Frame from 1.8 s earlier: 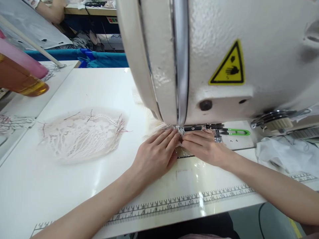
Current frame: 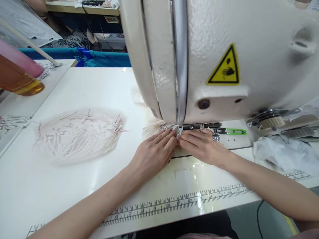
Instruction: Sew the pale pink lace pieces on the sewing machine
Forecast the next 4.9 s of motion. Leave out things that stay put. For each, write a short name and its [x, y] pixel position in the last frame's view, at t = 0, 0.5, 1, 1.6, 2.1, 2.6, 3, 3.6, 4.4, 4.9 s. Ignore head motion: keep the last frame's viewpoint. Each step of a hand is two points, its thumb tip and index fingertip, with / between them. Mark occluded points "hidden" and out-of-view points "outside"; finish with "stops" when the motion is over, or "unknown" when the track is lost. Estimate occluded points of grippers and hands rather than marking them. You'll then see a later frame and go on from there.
pale pink lace piece: [159, 129] [159, 129] [158, 128] [157, 127] [157, 125] [158, 127] [155, 126] [156, 124] [165, 127] [165, 127]
pale pink lace piece: [80, 135] [80, 135] [80, 135] [80, 135] [80, 135] [80, 135] [80, 135] [80, 135] [84, 139] [134, 160]
left hand: [175, 145]/[176, 141] [174, 145]/[179, 138] [173, 143]/[179, 134] [176, 144]/[180, 133] [178, 143]/[181, 133] [177, 146]/[181, 134] [178, 143]/[179, 132] [177, 142]/[179, 130] [105, 134]/[107, 133] [124, 153]/[138, 152]
right hand: [188, 141]/[179, 144] [188, 141]/[179, 145] [190, 138]/[181, 143] [190, 135]/[184, 136] [189, 130]/[181, 133] [186, 142]/[183, 136] [184, 143]/[181, 134] [185, 139]/[183, 132] [190, 137]/[189, 135] [192, 133]/[189, 134]

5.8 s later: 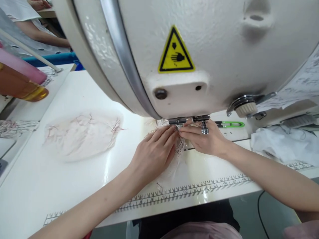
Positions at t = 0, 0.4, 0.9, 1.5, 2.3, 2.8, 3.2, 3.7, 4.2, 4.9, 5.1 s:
pale pink lace piece: [172, 154] [167, 150] [166, 149] [162, 147] [167, 139] [167, 139] [167, 138] [168, 137] [167, 135] [162, 134] [161, 134]
left hand: [176, 145]/[179, 132] [173, 140]/[177, 128] [173, 140]/[176, 127] [169, 182]/[170, 152] [156, 137]/[166, 142] [169, 144]/[180, 132] [166, 144]/[179, 131] [167, 143]/[177, 130] [170, 141]/[177, 130] [163, 141]/[174, 133] [162, 140]/[172, 132]
right hand: [189, 131]/[181, 135] [188, 130]/[181, 133] [184, 131]/[179, 133] [188, 131]/[179, 133] [186, 136]/[178, 134] [184, 137]/[178, 140] [184, 137]/[177, 141] [183, 135]/[179, 138] [187, 132]/[179, 136] [182, 136]/[176, 140] [181, 138]/[174, 140]

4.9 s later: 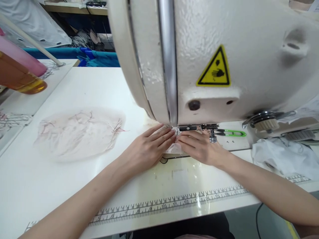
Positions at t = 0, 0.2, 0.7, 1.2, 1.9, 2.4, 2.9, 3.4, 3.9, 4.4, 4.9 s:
pale pink lace piece: [168, 139] [168, 139] [167, 138] [164, 135] [163, 133] [161, 133] [161, 132] [166, 138] [166, 137] [168, 142] [169, 143]
left hand: [167, 146]/[178, 138] [166, 144]/[176, 137] [166, 144]/[175, 135] [171, 146]/[175, 134] [174, 146]/[180, 135] [173, 144]/[183, 138] [172, 143]/[175, 143] [172, 151]/[168, 154] [174, 156]/[173, 156] [174, 156]/[180, 136] [172, 153]/[180, 136]
right hand: [186, 142]/[179, 146] [184, 143]/[177, 145] [186, 142]/[178, 146] [187, 142]/[180, 145] [191, 137]/[183, 138] [191, 138]/[182, 138] [188, 140]/[179, 142] [182, 151]/[180, 156] [185, 156]/[183, 160] [182, 157]/[178, 160] [179, 158]/[178, 162]

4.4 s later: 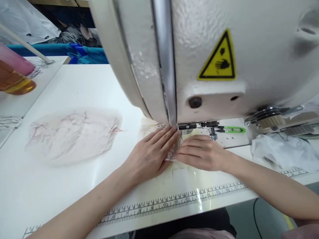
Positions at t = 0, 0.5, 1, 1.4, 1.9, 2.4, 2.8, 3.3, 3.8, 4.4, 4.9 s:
pale pink lace piece: [167, 141] [168, 142] [168, 141] [168, 139] [168, 137] [159, 131] [157, 129] [157, 128] [156, 127] [153, 124] [153, 122]
left hand: [173, 155]/[179, 134] [171, 152]/[179, 135] [172, 151]/[178, 133] [173, 150]/[179, 131] [173, 151]/[180, 132] [175, 150]/[181, 139] [172, 144]/[175, 139] [170, 140]/[172, 138] [169, 139]/[173, 133] [170, 142]/[178, 132] [171, 141]/[178, 131]
right hand: [182, 155]/[178, 158] [179, 157]/[178, 160] [183, 152]/[178, 155] [186, 146]/[181, 151] [191, 138]/[185, 143] [189, 139]/[185, 142] [184, 143]/[177, 146] [185, 139]/[177, 144] [185, 136]/[180, 139] [187, 130]/[178, 132] [187, 129]/[181, 129]

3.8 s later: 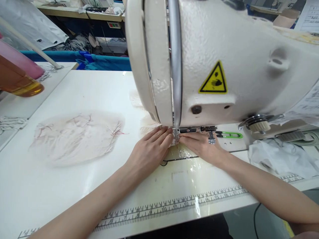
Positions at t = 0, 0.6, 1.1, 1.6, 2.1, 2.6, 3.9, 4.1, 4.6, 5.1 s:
pale pink lace piece: [158, 130] [155, 127] [155, 126] [154, 125] [153, 125] [152, 124] [162, 128] stops
pale pink lace piece: [78, 138] [78, 138] [78, 138] [78, 138] [78, 138] [78, 138] [78, 138] [82, 136] [88, 139] [7, 170]
left hand: [169, 142]/[173, 137] [171, 145]/[178, 135] [172, 144]/[178, 135] [171, 144]/[177, 133] [171, 145]/[178, 135] [171, 143]/[175, 131] unknown
right hand: [185, 140]/[180, 142] [187, 134]/[178, 135] [187, 134]/[182, 133] [183, 144]/[180, 137] [183, 144]/[179, 137] [182, 145]/[178, 135] [189, 144]/[187, 138] [195, 142]/[186, 141] [187, 143]/[186, 139] [188, 141]/[186, 137]

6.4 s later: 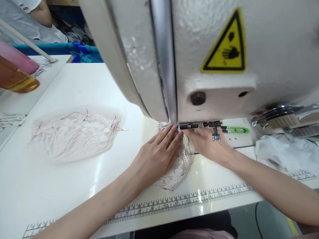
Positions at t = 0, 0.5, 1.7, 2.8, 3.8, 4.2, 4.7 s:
pale pink lace piece: [175, 161] [176, 162] [177, 144] [173, 144] [171, 144] [171, 142] [168, 140]
left hand: [178, 150]/[184, 135] [177, 149]/[182, 134] [162, 167]/[165, 164] [177, 154]/[177, 159] [177, 157]/[183, 149] [178, 156]/[184, 146] [177, 153]/[181, 149]

